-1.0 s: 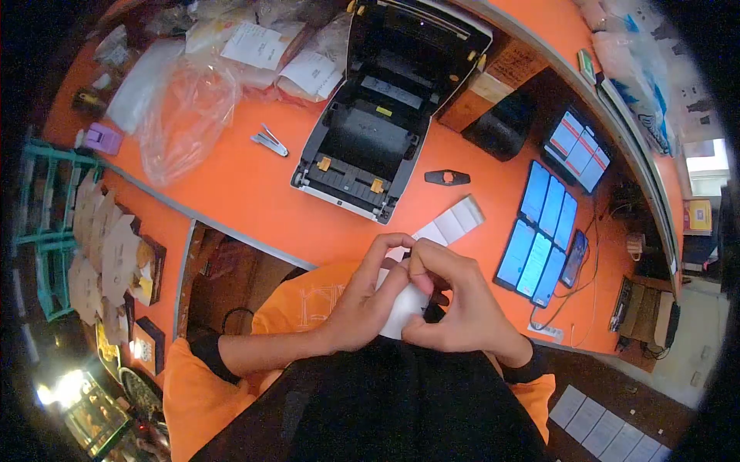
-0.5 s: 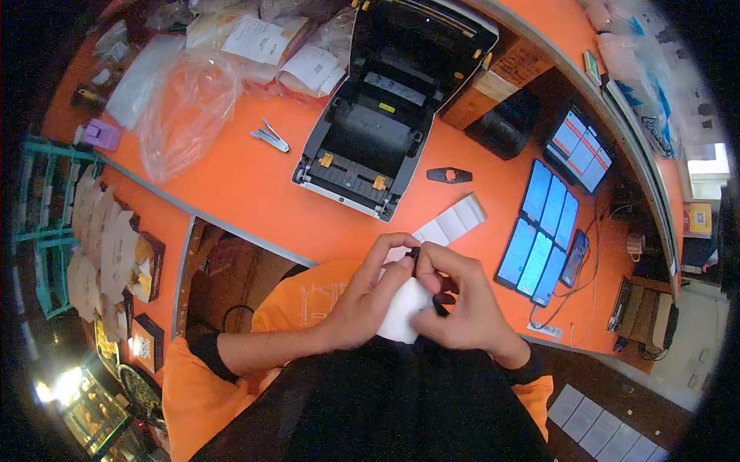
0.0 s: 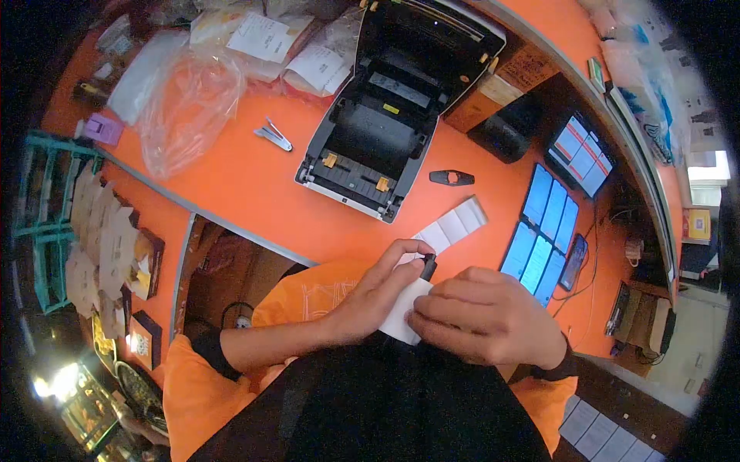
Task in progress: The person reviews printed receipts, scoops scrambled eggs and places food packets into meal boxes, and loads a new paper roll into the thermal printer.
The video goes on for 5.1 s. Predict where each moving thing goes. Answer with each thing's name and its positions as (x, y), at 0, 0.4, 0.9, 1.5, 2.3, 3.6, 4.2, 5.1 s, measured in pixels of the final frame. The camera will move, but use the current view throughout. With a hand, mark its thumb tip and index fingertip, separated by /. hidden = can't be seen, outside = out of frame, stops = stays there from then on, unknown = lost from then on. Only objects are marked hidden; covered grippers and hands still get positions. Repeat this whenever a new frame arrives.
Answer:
white paper roll on black spindle: (405, 311) (411, 311) (406, 312) (404, 318) (400, 304) (396, 301) (394, 301) (387, 297)
left hand: (416, 263)/(429, 254) (428, 272)/(440, 271) (415, 267)/(431, 264) (420, 270)/(436, 265) (398, 258)/(411, 250) (387, 249)/(402, 238) (389, 252)/(408, 246) (377, 250)/(394, 232)
right hand: (445, 336)/(425, 323) (436, 351)/(427, 336) (466, 334)/(458, 321) (445, 332)/(431, 325) (429, 316)/(432, 300) (428, 310)/(421, 299) (428, 316)/(413, 308) (453, 266)/(458, 254)

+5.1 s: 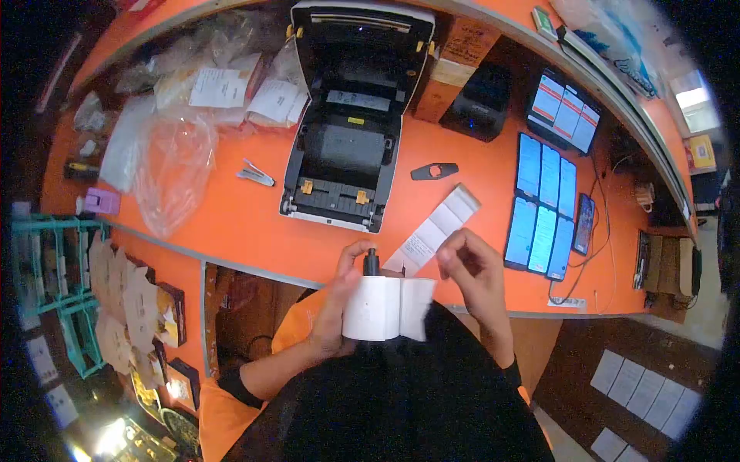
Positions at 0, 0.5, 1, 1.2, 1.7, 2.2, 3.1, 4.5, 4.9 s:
white paper roll on black spindle: (373, 308) (369, 286) (373, 308) (377, 311) (378, 317) (371, 326) (337, 225) (353, 139) (347, 139)
flat black roll guide plate: (434, 172) (434, 172) (437, 162) (419, 185) (403, 230) (377, 299) (357, 258) (383, 141) (377, 140)
left hand: (351, 267)/(372, 245) (357, 256)/(368, 247) (349, 254)/(378, 238) (356, 255)/(384, 241) (350, 265)/(388, 276) (335, 257)/(390, 276) (299, 202)/(346, 198) (319, 139)/(335, 130) (309, 135)/(331, 128)
right hand: (434, 265)/(438, 252) (435, 276)/(432, 259) (445, 168)/(447, 161) (425, 190)/(418, 176) (414, 242)/(360, 240) (459, 309)/(351, 283) (347, 280)/(372, 220) (372, 155)/(371, 121) (352, 144)/(355, 113)

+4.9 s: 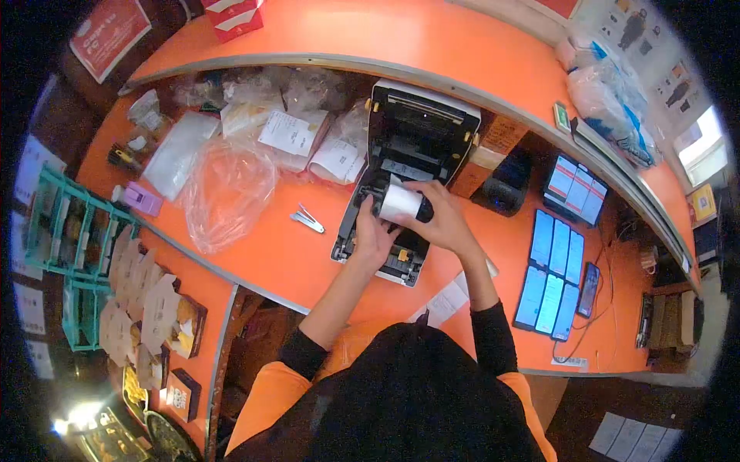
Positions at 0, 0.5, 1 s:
left hand: (369, 196)/(385, 192) (394, 227)/(375, 210) (385, 250)/(379, 242)
right hand: (408, 209)/(411, 184) (420, 199)/(418, 193) (422, 234)/(423, 222)

